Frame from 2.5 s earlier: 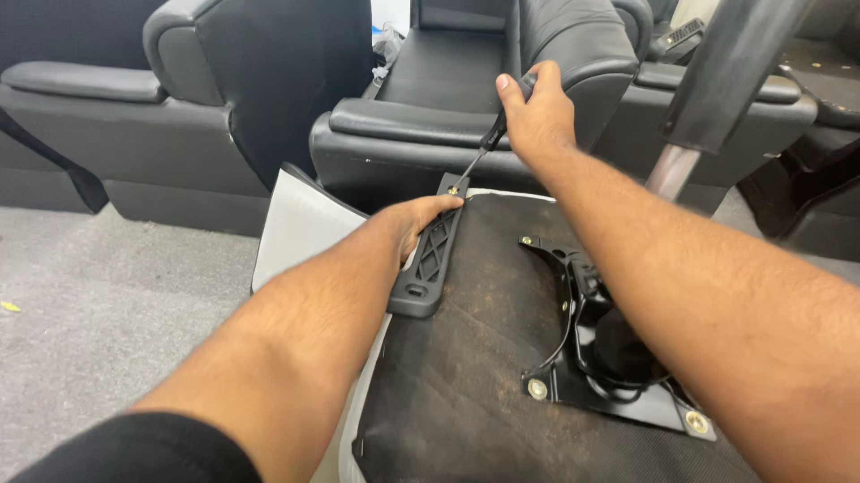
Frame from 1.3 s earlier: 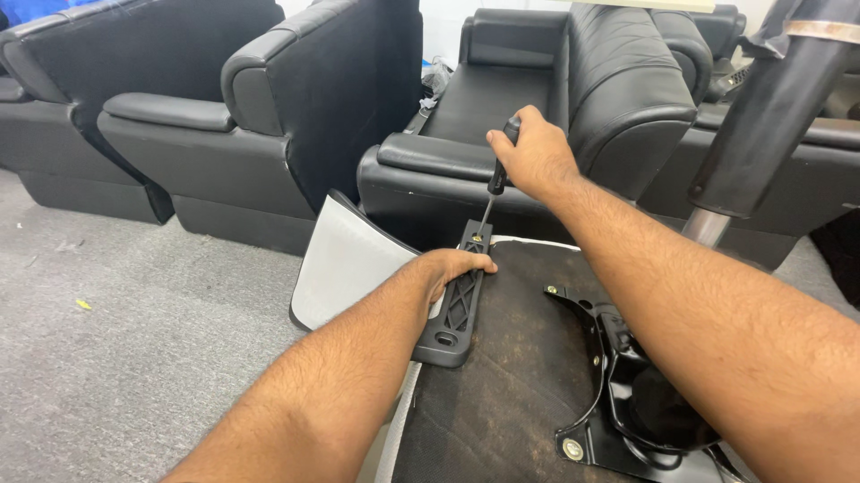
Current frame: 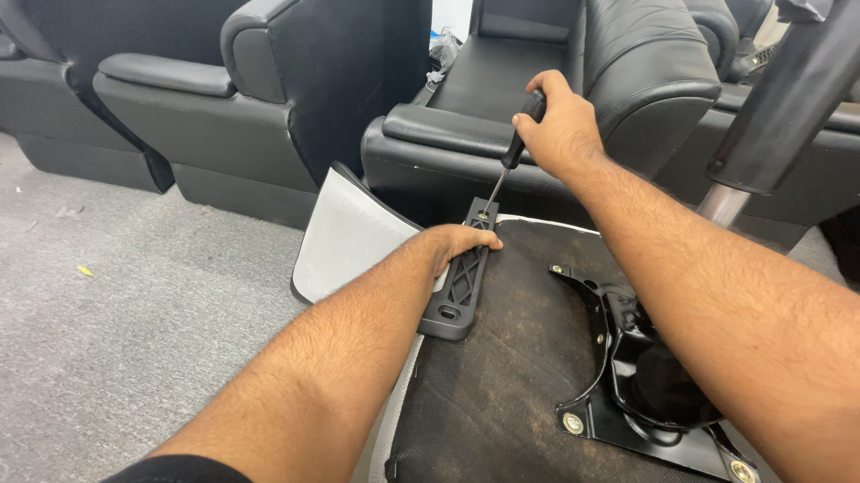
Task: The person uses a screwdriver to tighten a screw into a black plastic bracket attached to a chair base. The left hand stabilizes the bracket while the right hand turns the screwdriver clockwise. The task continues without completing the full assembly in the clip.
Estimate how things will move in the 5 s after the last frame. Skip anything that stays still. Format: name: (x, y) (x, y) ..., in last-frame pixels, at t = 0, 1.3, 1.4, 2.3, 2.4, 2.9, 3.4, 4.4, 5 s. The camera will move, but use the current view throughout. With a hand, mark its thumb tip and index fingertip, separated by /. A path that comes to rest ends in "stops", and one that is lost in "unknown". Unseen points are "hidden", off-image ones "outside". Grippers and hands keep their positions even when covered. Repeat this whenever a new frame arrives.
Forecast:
right hand: (518, 117)/(531, 88) (519, 112)/(527, 91) (520, 107)/(534, 65) (521, 116)/(535, 88) (516, 120)/(529, 93) (508, 116)/(537, 99) (504, 115)/(536, 102) stops

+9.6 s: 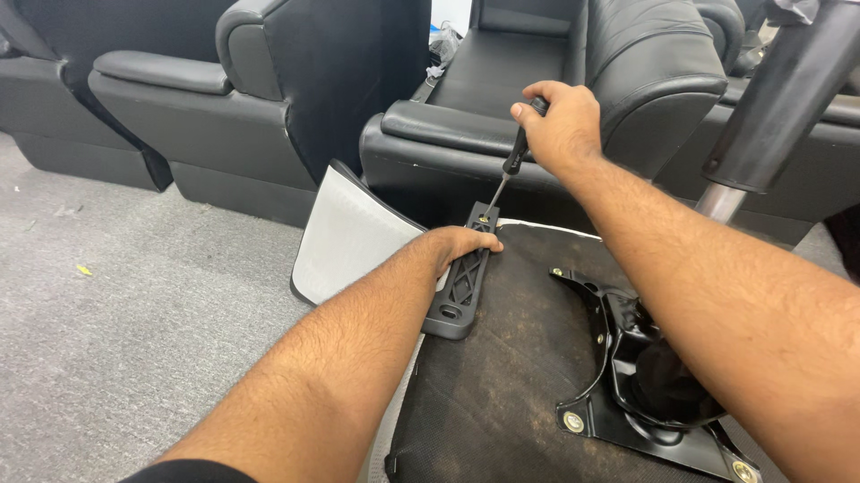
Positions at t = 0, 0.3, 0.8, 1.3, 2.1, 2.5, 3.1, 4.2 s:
right hand: (517, 110)/(530, 94) (521, 114)/(526, 83) (503, 111)/(516, 96) (498, 111)/(519, 93) (502, 118)/(533, 106) (513, 119)/(524, 118) (519, 118)/(535, 109) (508, 119)/(539, 105)

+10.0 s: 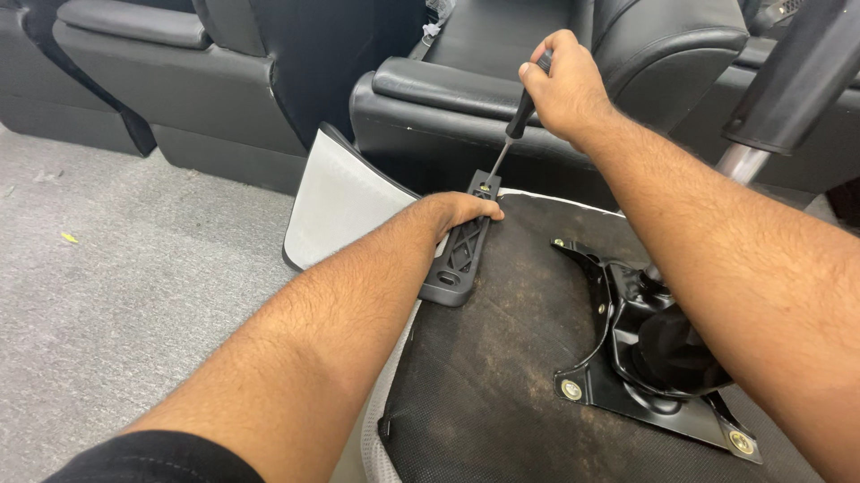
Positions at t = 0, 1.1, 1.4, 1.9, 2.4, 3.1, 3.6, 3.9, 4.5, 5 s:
right hand: (528, 69)/(540, 59) (521, 68)/(541, 60) (516, 68)/(546, 46) (509, 79)/(535, 41) (500, 61)/(530, 36) (508, 63)/(532, 43) (526, 57)/(535, 28) (518, 62)/(537, 63) (524, 70)/(561, 78) (513, 98)/(530, 75)

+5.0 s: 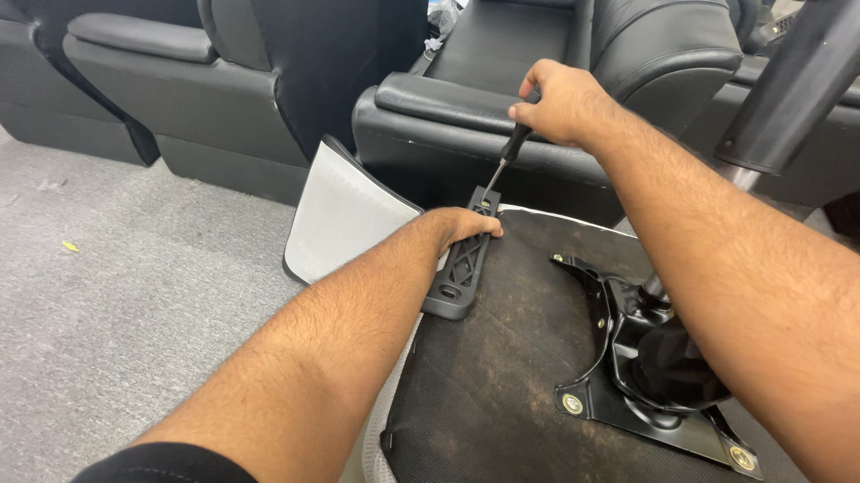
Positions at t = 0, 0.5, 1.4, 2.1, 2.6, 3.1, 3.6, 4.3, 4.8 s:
right hand: (515, 115)/(532, 93) (525, 95)/(550, 81) (516, 92)/(546, 87) (515, 91)/(548, 87) (516, 90)/(549, 84) (513, 91)/(548, 93) (529, 102)/(549, 98) (517, 96)/(552, 81) (511, 87)/(536, 75)

